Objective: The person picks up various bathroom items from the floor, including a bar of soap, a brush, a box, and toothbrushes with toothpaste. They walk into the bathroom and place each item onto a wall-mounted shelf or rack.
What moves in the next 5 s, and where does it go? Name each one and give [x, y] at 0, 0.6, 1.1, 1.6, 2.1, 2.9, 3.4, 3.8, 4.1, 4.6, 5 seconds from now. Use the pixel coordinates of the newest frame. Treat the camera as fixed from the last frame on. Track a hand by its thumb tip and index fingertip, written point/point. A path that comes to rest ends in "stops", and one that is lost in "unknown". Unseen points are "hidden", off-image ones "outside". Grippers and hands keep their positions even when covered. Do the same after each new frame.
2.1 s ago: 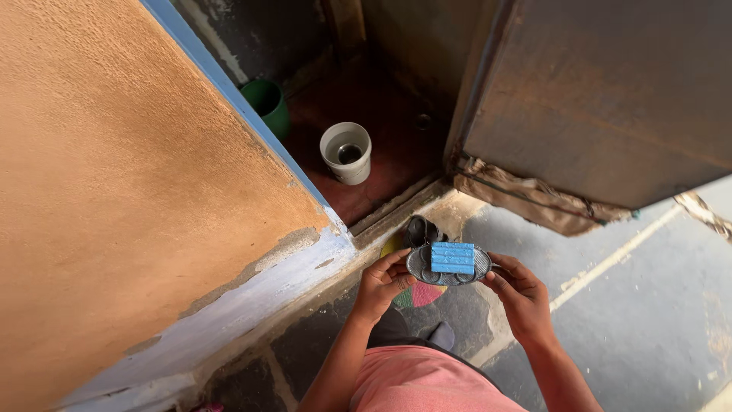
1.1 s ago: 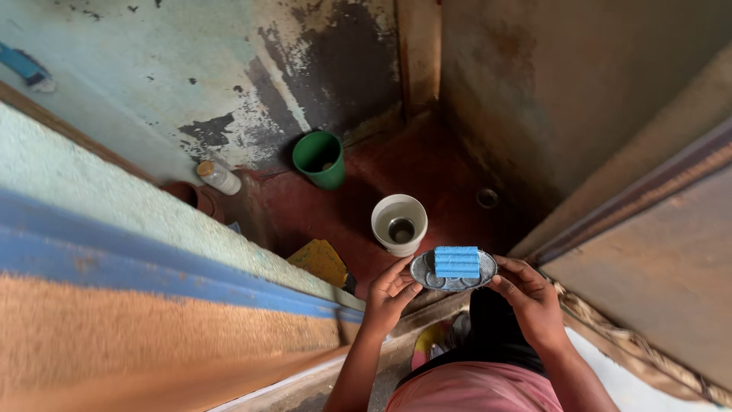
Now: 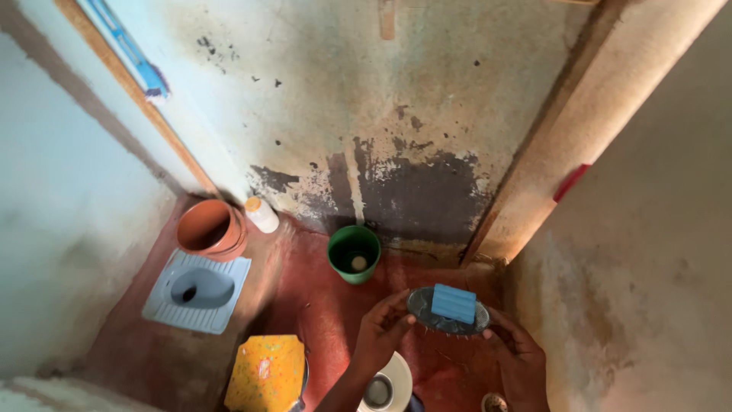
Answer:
scrub brush with blue soap bar: [450, 309] [420, 282] [334, 218] [292, 179] [303, 157] outside outside outside outside outside outside
left hand: [411, 319]/[409, 291] [387, 299]/[382, 273] [302, 232]/[299, 213] [264, 190]/[258, 172] [271, 165]/[269, 151] outside outside outside outside outside outside
right hand: [486, 335]/[489, 312] [457, 300]/[456, 277] [361, 236]/[363, 216] [320, 197]/[327, 178] [328, 175]/[337, 158] outside outside outside outside outside outside

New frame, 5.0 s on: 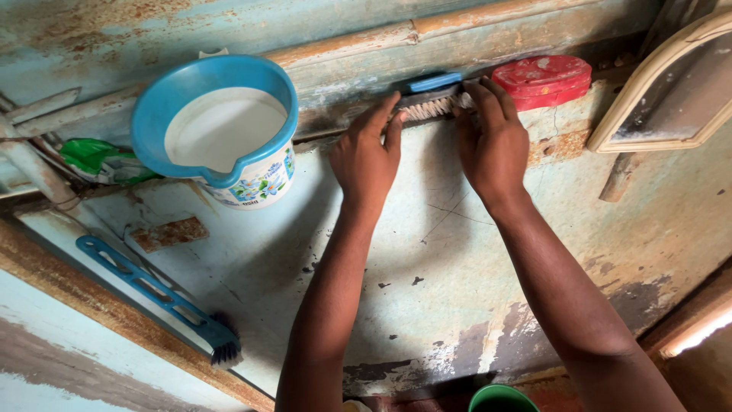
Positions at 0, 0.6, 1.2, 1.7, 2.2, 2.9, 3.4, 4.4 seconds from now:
left hand: [402, 115]/[395, 94] [412, 118]/[405, 99] [424, 127]/[394, 92] [491, 276]/[481, 255] outside/[635, 392] outside outside unknown
right hand: [462, 112]/[470, 81] [465, 125]/[472, 83] [460, 132]/[482, 83] [521, 263]/[535, 231] outside/[725, 408] outside unknown

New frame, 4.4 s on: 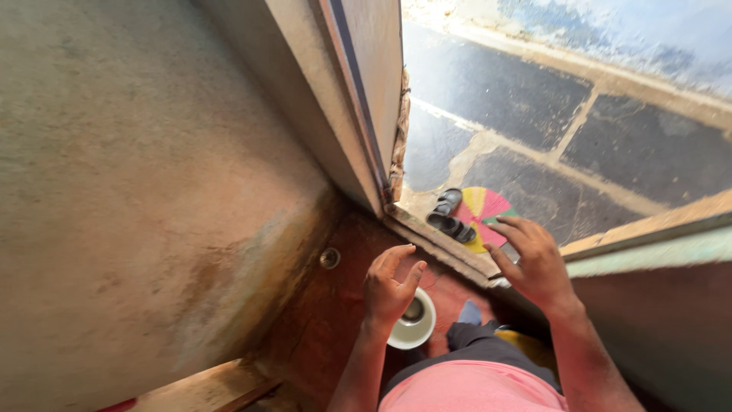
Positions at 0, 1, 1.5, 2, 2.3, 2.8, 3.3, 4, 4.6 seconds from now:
left hand: [423, 263]/[412, 248] [473, 162]/[464, 150] [473, 98]/[470, 85] [495, 47]/[490, 27] [549, 22]/[545, 7] [648, 2]/outside outside outside outside
right hand: [487, 248]/[491, 224] [541, 196]/[536, 175] [520, 118]/[527, 101] [523, 36]/[538, 18] [584, 23]/[598, 6] [696, 9]/outside outside outside outside

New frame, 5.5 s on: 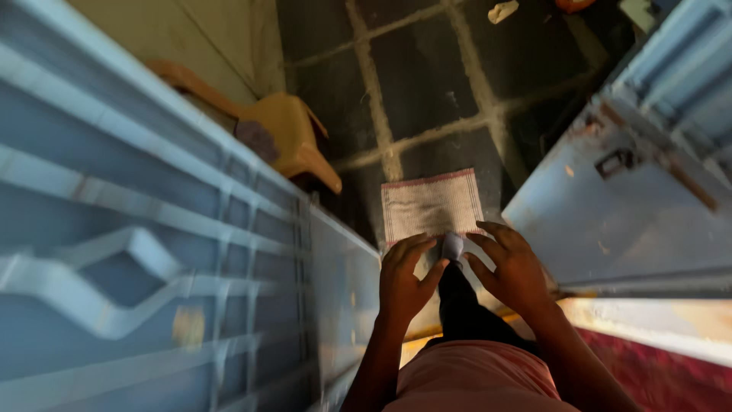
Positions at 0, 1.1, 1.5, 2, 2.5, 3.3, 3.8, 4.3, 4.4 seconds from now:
left hand: [446, 262]/[433, 242] outside outside outside outside outside outside outside outside
right hand: [468, 258]/[471, 235] outside outside outside outside outside outside outside outside

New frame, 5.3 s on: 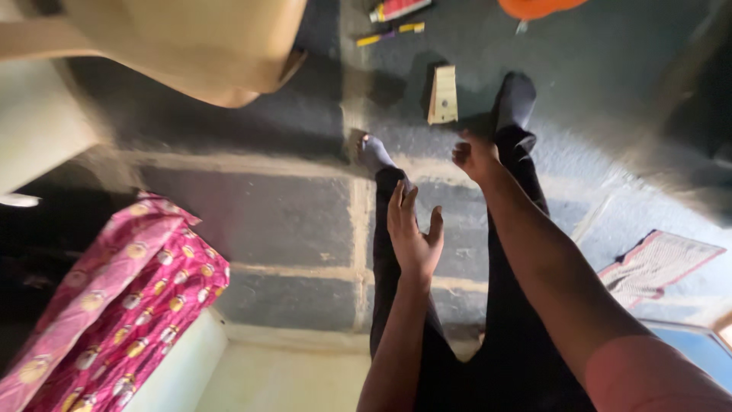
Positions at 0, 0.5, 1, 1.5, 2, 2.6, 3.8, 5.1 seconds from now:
cream-yellow plastic toothbrush holder box: [443, 95] [445, 86] [493, 84] outside hidden outside outside outside
left hand: [436, 209]/[415, 189] [433, 201]/[419, 183] [491, 199]/[472, 174] [687, 290]/[637, 206] unknown
right hand: [461, 125]/[462, 131] [453, 103]/[446, 108] [499, 107]/[496, 107] outside unknown

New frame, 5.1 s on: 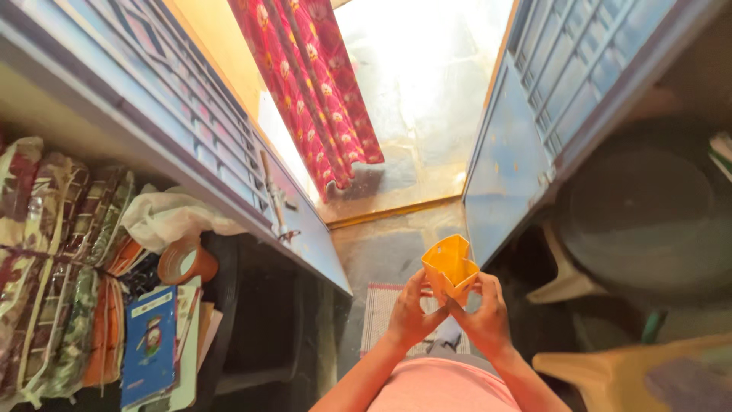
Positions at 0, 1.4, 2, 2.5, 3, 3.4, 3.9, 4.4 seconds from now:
cream-yellow plastic toothbrush holder box: [451, 269] [398, 18] outside outside outside outside outside outside
left hand: [451, 306]/[429, 268] [394, 41]/[384, 21] outside outside outside outside outside outside
right hand: [447, 300]/[471, 275] [397, 32]/[411, 19] outside outside outside outside outside outside

